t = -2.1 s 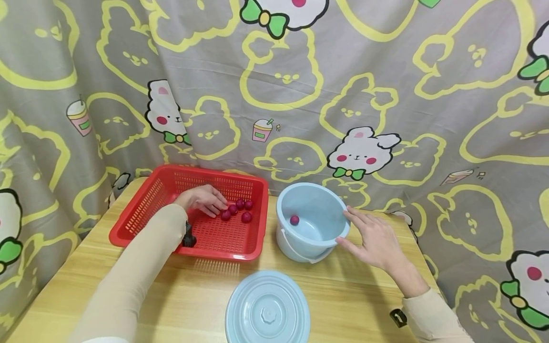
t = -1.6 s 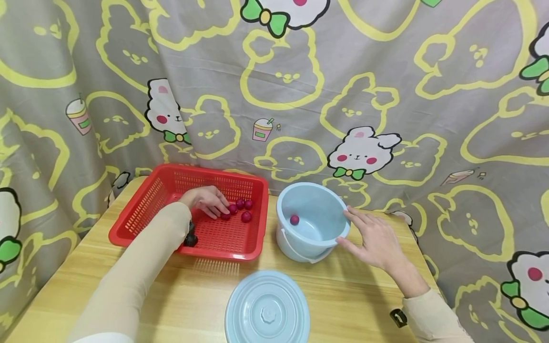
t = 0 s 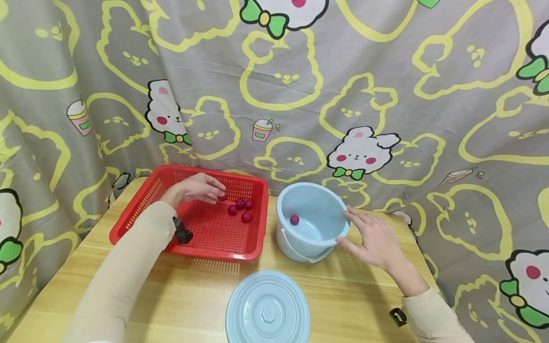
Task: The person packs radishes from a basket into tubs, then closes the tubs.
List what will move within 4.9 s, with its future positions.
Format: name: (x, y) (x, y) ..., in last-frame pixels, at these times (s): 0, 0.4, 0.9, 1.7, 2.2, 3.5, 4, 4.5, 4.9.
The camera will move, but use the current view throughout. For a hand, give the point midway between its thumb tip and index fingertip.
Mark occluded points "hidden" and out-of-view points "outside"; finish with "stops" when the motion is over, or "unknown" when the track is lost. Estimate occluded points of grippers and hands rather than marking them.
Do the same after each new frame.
small red radish: (222, 196) (225, 193) (234, 191) (253, 188) (268, 188) (298, 204) (305, 208) hidden hidden
left hand: (222, 193) (226, 190) (234, 188) (254, 185) (268, 185) (302, 203) (308, 206) (308, 207) (298, 200)

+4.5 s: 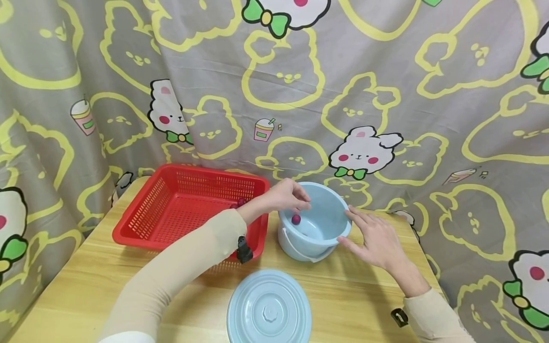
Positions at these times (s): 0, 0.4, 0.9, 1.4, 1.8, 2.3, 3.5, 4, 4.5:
left hand: (310, 207) (300, 200) (277, 186) (255, 182) (241, 184) (233, 192) (235, 208) (236, 209) (239, 201)

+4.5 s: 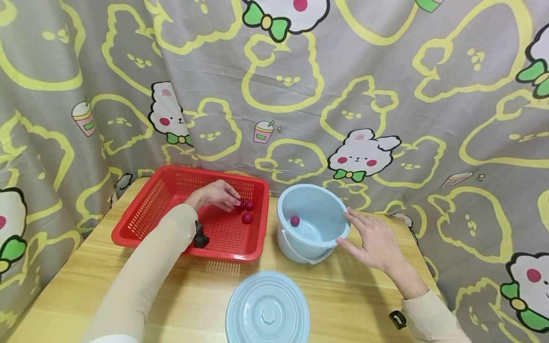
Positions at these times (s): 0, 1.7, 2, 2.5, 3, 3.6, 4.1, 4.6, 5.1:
small red radish: (238, 203) (277, 190) (289, 193) (302, 200) (307, 205) (306, 223) stops
left hand: (238, 203) (277, 189) (290, 193) (303, 199) (308, 205) (309, 206) (306, 204) (293, 194) (270, 181)

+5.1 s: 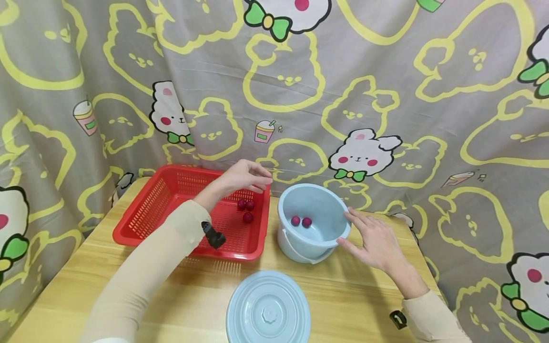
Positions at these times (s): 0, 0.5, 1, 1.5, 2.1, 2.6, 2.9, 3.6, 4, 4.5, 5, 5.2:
small red radish: (242, 205) (242, 205) (242, 205) (242, 205) (242, 205) (243, 206) (243, 205) (244, 194) (248, 188) (265, 187) (286, 194) (291, 196)
left hand: (271, 180) (252, 177) (243, 182) (241, 192) (241, 199) (245, 207) (244, 206) (244, 190) (247, 186) (266, 185) (288, 192) (292, 194)

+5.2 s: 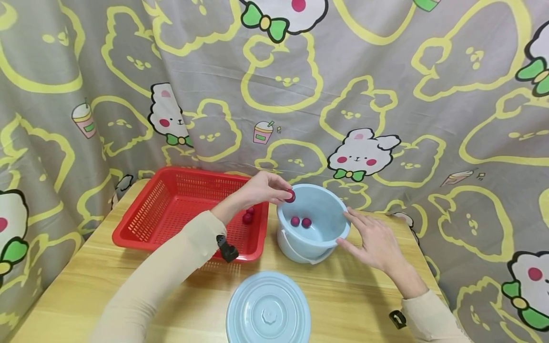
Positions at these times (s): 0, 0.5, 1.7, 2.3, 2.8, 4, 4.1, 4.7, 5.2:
small red radish: (290, 196) (301, 203) (294, 226) stops
left hand: (291, 194) (302, 202) (303, 205) (287, 198) (264, 186) (248, 196) (248, 198) (251, 206) (252, 209)

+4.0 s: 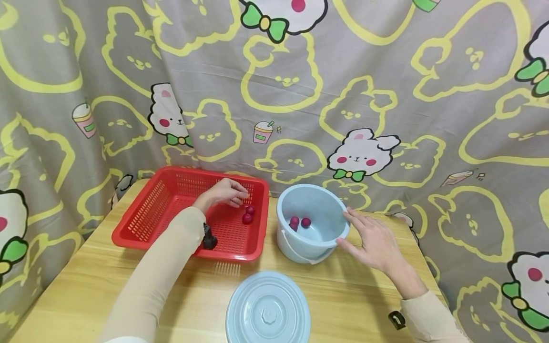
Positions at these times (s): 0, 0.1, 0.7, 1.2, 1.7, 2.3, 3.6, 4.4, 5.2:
small red radish: (250, 210) (250, 210) (250, 210) (250, 210) (250, 209) (249, 206) (278, 181) (303, 202) (311, 212)
left hand: (248, 196) (247, 198) (251, 206) (252, 209) (252, 211) (251, 206) (279, 180) (305, 203) (313, 213)

